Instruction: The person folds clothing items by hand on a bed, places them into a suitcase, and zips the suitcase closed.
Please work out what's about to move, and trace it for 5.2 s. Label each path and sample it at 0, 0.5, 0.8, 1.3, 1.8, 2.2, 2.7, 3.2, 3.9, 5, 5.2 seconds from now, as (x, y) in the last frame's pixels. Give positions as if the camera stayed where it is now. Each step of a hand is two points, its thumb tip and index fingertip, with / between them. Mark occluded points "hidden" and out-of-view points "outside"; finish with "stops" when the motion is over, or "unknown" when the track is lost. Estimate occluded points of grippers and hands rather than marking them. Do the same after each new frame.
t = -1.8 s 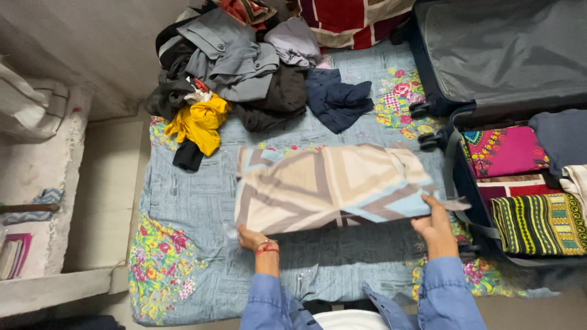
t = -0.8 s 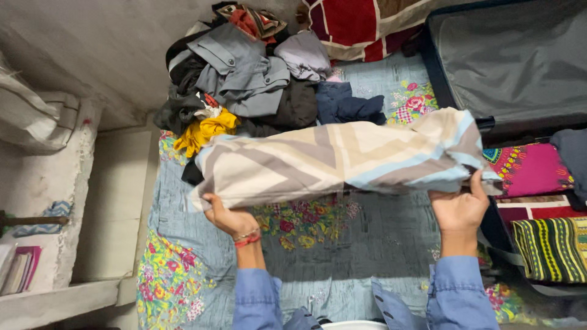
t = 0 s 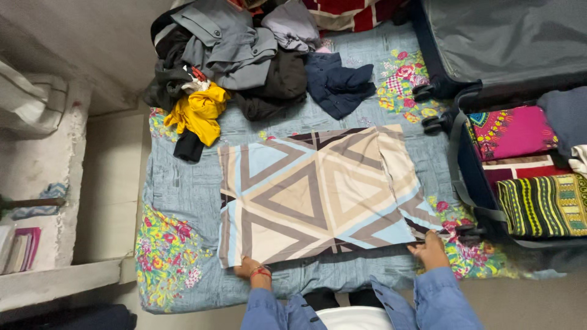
geometric patterned pillowcase: (321, 194) (319, 186) (316, 172) (309, 168) (311, 168) (314, 167) (320, 176) (330, 151) (333, 198) (342, 197) (351, 195)
left hand: (239, 251)/(238, 250) (226, 233)/(236, 234) (226, 204)/(228, 204) (221, 163)/(221, 164) (224, 167)/(228, 168) (240, 192)/(250, 203) (230, 202)/(233, 212) (221, 174)/(214, 175) (236, 229)/(224, 228) (281, 208)/(271, 197) (322, 225)/(317, 210)
right hand: (430, 223)/(423, 222) (427, 203)/(420, 203) (418, 172)/(415, 176) (399, 137)/(400, 139) (398, 141)/(394, 143) (401, 176)/(393, 182) (409, 176)/(412, 179) (442, 147)/(438, 138) (371, 206)/(374, 204) (307, 207)/(305, 214) (310, 198)/(313, 195)

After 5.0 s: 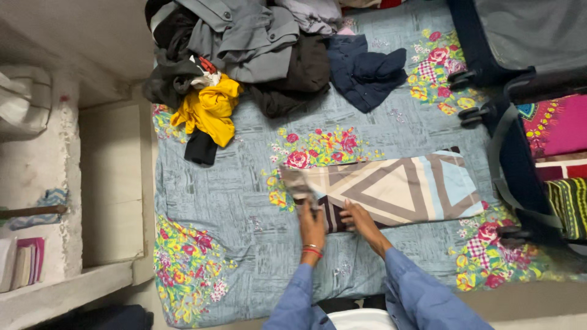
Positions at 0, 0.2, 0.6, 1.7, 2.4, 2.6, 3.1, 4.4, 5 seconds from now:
geometric patterned pillowcase: (385, 192) (398, 191) (412, 183) (418, 187) (423, 185) (426, 182) (422, 185) (421, 188) (425, 182)
left hand: (320, 207)/(308, 195) (368, 224)/(361, 208) (395, 228)/(385, 190) (382, 227)/(365, 204) (390, 181)/(375, 162) (399, 185)/(384, 164) (393, 212)/(368, 194) (396, 215)/(374, 192) (457, 229)/(447, 192)
right hand: (348, 204)/(344, 210) (355, 197)/(354, 192) (402, 189)/(401, 176) (457, 170)/(455, 161) (468, 164)/(465, 160) (463, 168)/(477, 166) (474, 189)/(500, 178) (393, 200)/(397, 184) (432, 179)/(426, 175)

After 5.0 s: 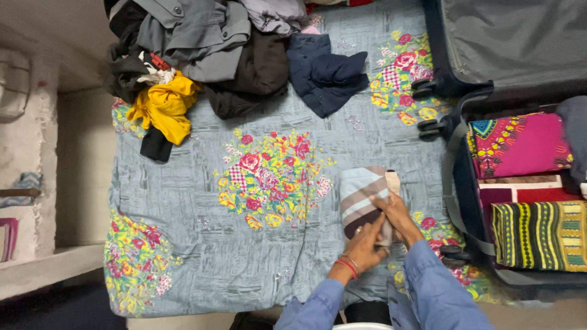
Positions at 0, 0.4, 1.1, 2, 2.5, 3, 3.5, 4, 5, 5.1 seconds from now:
geometric patterned pillowcase: (367, 200) (378, 202) (376, 201) (374, 208) (354, 215) (366, 219) (399, 220) (463, 206) (550, 155) (548, 144)
left hand: (385, 254)/(382, 214) (394, 235)/(382, 200) (398, 241)/(380, 198) (367, 225)/(356, 219) (349, 231)/(343, 224) (347, 235)/(343, 223) (382, 241)/(364, 213) (425, 215)/(409, 197) (539, 182)/(507, 143) (531, 170)/(509, 131)
right hand: (375, 197)/(372, 192) (395, 195)/(388, 197) (384, 201)/(384, 178) (384, 214)/(385, 211) (368, 220)/(364, 214) (388, 220)/(384, 209) (434, 228)/(425, 212) (517, 220)/(497, 201) outside/(576, 153) outside/(575, 148)

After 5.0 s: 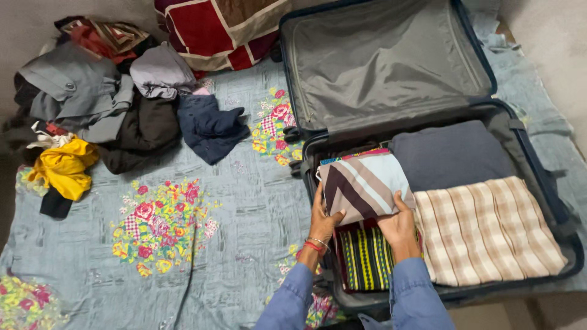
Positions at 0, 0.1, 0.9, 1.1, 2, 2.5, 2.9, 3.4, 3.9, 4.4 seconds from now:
geometric patterned pillowcase: (365, 187) (365, 179) (357, 176) (356, 178) (356, 177) (355, 179) (359, 176) (368, 171) stops
left hand: (344, 212)/(323, 181) (344, 202)/(325, 170) (361, 172)/(347, 146) (360, 174)/(345, 147) (355, 174)/(344, 153) (354, 175)/(342, 154) (352, 185)/(340, 162) (344, 211)/(336, 191) (304, 236)/(290, 212) (241, 258)/(228, 236)
right hand: (398, 190)/(386, 184) (397, 184)/(388, 179) (361, 160)/(362, 141) (361, 161)/(363, 142) (362, 169)/(366, 149) (360, 170)/(365, 150) (358, 177)/(366, 158) (345, 213)/(353, 193) (303, 240)/(310, 217) (238, 263)/(245, 240)

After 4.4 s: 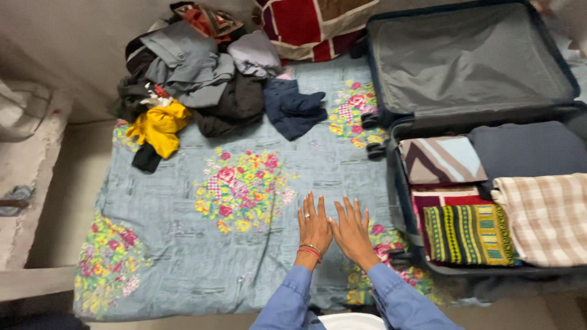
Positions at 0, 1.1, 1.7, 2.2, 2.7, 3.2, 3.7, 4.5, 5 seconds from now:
dark grey ribbed leggings: (130, 99) (130, 99) (130, 99) (130, 99) (130, 99) (132, 102) (159, 153) (223, 193) (250, 202)
left hand: (329, 219)/(319, 197) (253, 244)/(242, 227) (221, 234)/(208, 218) (162, 193)/(152, 182) (134, 131)/(119, 117) (124, 111)/(109, 97) (136, 148)/(137, 162) (206, 204)/(212, 198) (202, 202)/(201, 199)
right hand: (331, 221)/(337, 202) (252, 245)/(257, 230) (215, 236)/(221, 221) (159, 192)/(166, 180) (132, 128)/(137, 112) (126, 99)/(125, 91) (145, 149)/(148, 155) (208, 200)/(218, 191) (266, 189)/(271, 185)

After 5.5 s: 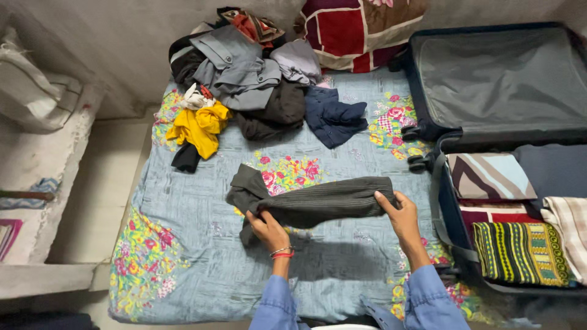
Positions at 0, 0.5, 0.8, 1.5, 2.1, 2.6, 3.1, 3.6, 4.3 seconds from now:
dark grey ribbed leggings: (307, 204) (288, 219) (286, 217) (278, 218) (276, 218) (286, 216) (297, 205) (303, 212) (329, 195)
left hand: (263, 210)/(258, 207) (359, 222)/(329, 199) (328, 217)/(319, 201) (312, 204)/(310, 202) (314, 205)/(321, 211) (312, 224)/(330, 232) (292, 210)/(312, 209) (318, 214)/(323, 207) (261, 209)/(268, 200)
right hand: (379, 196)/(379, 192) (355, 192)/(343, 199) (349, 197)/(347, 191) (325, 220)/(329, 218) (329, 209)/(323, 220) (348, 204)/(340, 203) (374, 202)/(363, 197) (383, 198)/(374, 198) (428, 185)/(413, 174)

